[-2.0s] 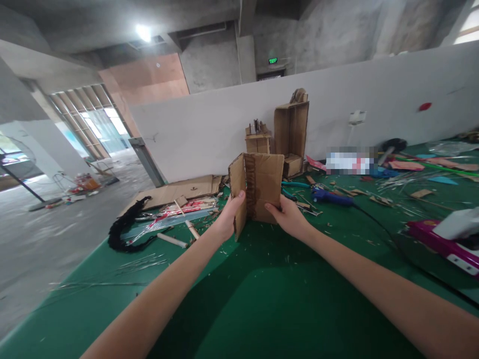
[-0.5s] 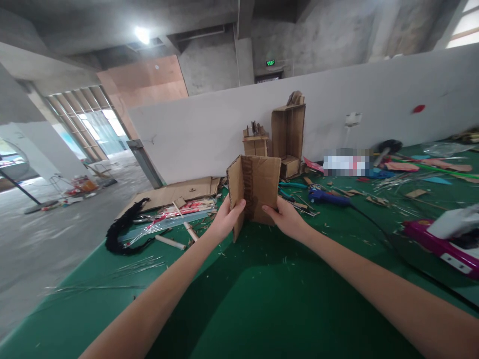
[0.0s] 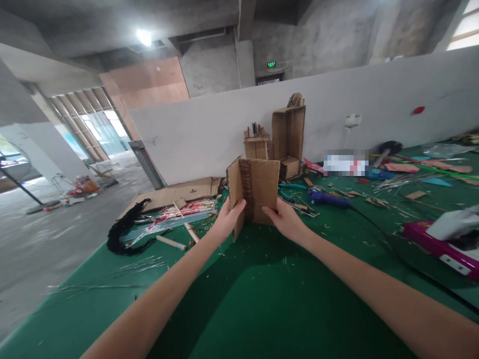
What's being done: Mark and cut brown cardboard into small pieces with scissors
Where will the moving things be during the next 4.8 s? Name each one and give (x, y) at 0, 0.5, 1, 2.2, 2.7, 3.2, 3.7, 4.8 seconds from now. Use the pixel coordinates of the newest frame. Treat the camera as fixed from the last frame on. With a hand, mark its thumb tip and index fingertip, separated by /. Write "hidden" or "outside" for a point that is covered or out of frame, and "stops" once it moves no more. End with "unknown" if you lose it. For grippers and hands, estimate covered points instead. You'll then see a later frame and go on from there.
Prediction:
small cardboard piece with printed lettering: (260, 191) (260, 191) (260, 191) (271, 192) (267, 209) (262, 213) (261, 214) (275, 185)
small plain cardboard piece: (235, 194) (233, 194) (236, 194) (237, 228) stops
large cardboard sheet: (174, 194) (174, 194) (174, 194) (174, 194) (179, 190) (176, 182) (175, 182) (240, 231)
left hand: (244, 200)/(245, 193) (241, 200)/(240, 191) (246, 202)/(246, 196) (216, 197)/(211, 195) (216, 188)/(218, 187) (212, 173)/(217, 165) (216, 171)/(221, 163) (180, 192)/(182, 188)
right hand: (264, 207)/(258, 200) (265, 207)/(259, 199) (264, 207)/(258, 198) (277, 195)/(274, 192) (271, 206)/(269, 203) (269, 209)/(267, 206) (268, 210)/(266, 208) (281, 197)/(281, 190)

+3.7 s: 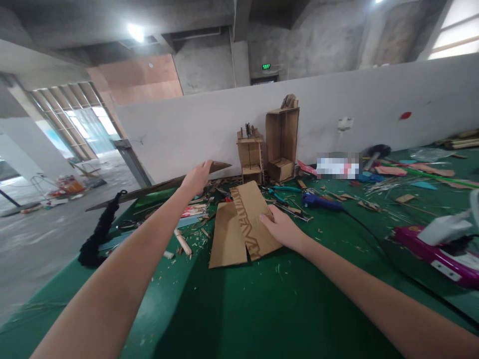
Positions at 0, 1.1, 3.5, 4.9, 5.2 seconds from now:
small cardboard piece with printed lettering: (254, 219) (268, 189) (288, 204) (230, 246) (228, 249)
large cardboard sheet: (159, 186) (229, 241) (233, 243) (223, 246) (223, 246)
left hand: (207, 173)/(212, 165) (165, 197)/(167, 192) (170, 234)/(169, 228) (302, 289)/(286, 265) (306, 286)/(290, 261)
right hand: (261, 215)/(259, 213) (274, 202)/(274, 195) (293, 227)/(293, 192) (299, 210)/(293, 201) (305, 210)/(296, 205)

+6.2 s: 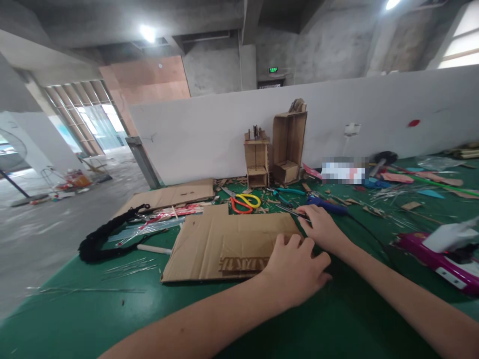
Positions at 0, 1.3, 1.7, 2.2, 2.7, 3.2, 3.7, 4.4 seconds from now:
small cardboard piece with printed lettering: (249, 252) (259, 247) (259, 249) (260, 248) (260, 248) (270, 233) (264, 238) (264, 236)
peach-colored pen: hidden hidden hidden (245, 197) (305, 212) (329, 196) (324, 201) (322, 208)
right hand: (302, 217)/(297, 213) (288, 276)/(272, 253) (288, 275)/(273, 254) (284, 248)/(273, 226) (288, 209)/(277, 214) (325, 184)/(318, 192) (310, 196)/(310, 204) (304, 205)/(311, 215)

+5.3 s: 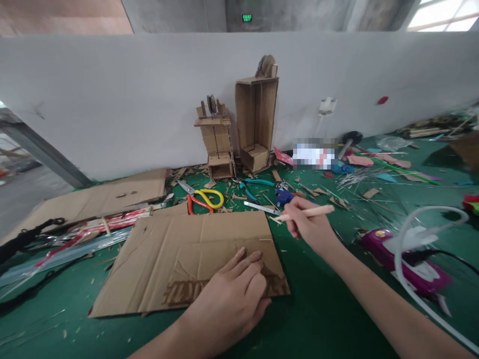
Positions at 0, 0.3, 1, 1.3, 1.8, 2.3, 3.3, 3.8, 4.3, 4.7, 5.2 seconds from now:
small cardboard piece with printed lettering: (216, 267) (227, 261) (261, 251) (259, 255) (256, 253) (253, 271) (248, 243) (266, 285) (256, 246) (246, 231) (239, 266)
peach-colored pen: (305, 213) (305, 213) (287, 233) (274, 242) (271, 246) (261, 249) (227, 297) (268, 235) (287, 211) (295, 208) (270, 239)
left hand: (266, 300)/(263, 291) (249, 318)/(248, 326) (253, 298)/(248, 290) (254, 307)/(249, 303) (269, 319)/(274, 314) (303, 337)/(293, 322) (296, 352)/(293, 316) outside/(306, 357) (223, 280)/(230, 286) (246, 293)/(250, 290) (228, 255)/(216, 247)
right hand: (285, 208)/(291, 221) (286, 201)/(278, 207) (271, 226)/(265, 222) (263, 244)/(255, 228) (264, 251)/(253, 236) (247, 254)/(238, 243) (215, 318)/(236, 325) (254, 234)/(254, 226) (270, 206)/(271, 192) (271, 208)/(286, 193) (244, 238)/(242, 221)

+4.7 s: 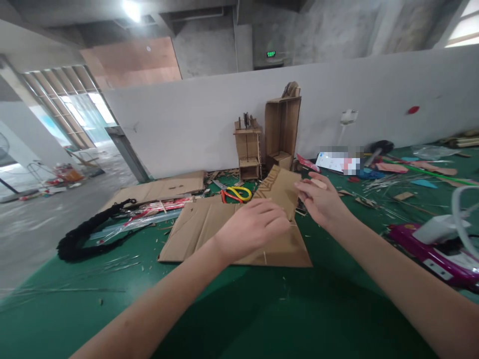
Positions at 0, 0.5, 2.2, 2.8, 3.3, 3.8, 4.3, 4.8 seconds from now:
small cardboard piece with printed lettering: (278, 191) (273, 214) (255, 218) (254, 220) (252, 226) (248, 231) (238, 219) (225, 231)
large cardboard sheet: (232, 233) (232, 233) (232, 233) (232, 233) (226, 251) (207, 255) (199, 246) (198, 250)
peach-colored pen: (316, 183) (296, 202) (288, 208) (289, 207) (287, 201) (290, 200) (291, 202) (295, 206)
left hand: (280, 223)/(281, 228) (266, 203)/(257, 199) unknown
right hand: (296, 182)/(309, 174) (276, 198)/(273, 191) (282, 210)/(280, 199) (281, 208)/(280, 204) (279, 201)/(277, 202) (273, 199)/(273, 200) (266, 206)/(264, 205) (265, 210)/(267, 206)

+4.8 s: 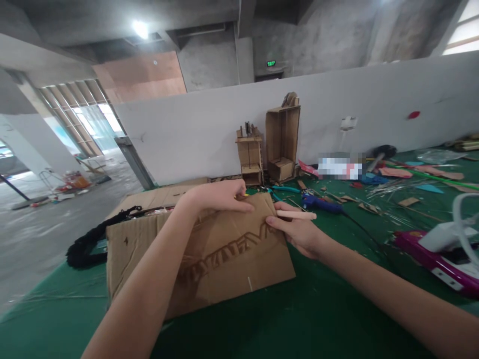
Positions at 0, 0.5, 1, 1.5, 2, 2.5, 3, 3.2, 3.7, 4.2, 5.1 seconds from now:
small cardboard piece with printed lettering: (228, 239) (230, 222) (235, 217) (238, 217) (240, 253) (257, 247) (291, 262) (281, 258) (292, 260) (294, 241) (297, 217)
large cardboard sheet: (202, 257) (203, 248) (206, 247) (210, 244) (212, 249) (212, 251) (215, 255) (216, 258) (216, 270) (218, 272) (221, 278)
peach-colored pen: (296, 214) (297, 214) (297, 215) (297, 215) (298, 215) (305, 208) (306, 204) (304, 205) (298, 199) (278, 202) (250, 207)
left hand: (252, 208)/(242, 199) (251, 197)/(241, 195) (253, 195)/(240, 193) (254, 198)/(251, 190) (252, 219)/(242, 201) (257, 209)/(243, 198) (261, 205)/(248, 200) (258, 203)/(246, 199) (258, 204)/(246, 201) (253, 206)/(240, 208) (228, 227)/(221, 233)
right hand: (267, 218)/(268, 213) (269, 213)/(267, 212) (271, 212)/(265, 210) (270, 213)/(268, 213) (272, 207)/(272, 213) (278, 201)/(279, 203) (280, 198)/(278, 199) (277, 200)/(277, 204) (274, 203)/(276, 211) unknown

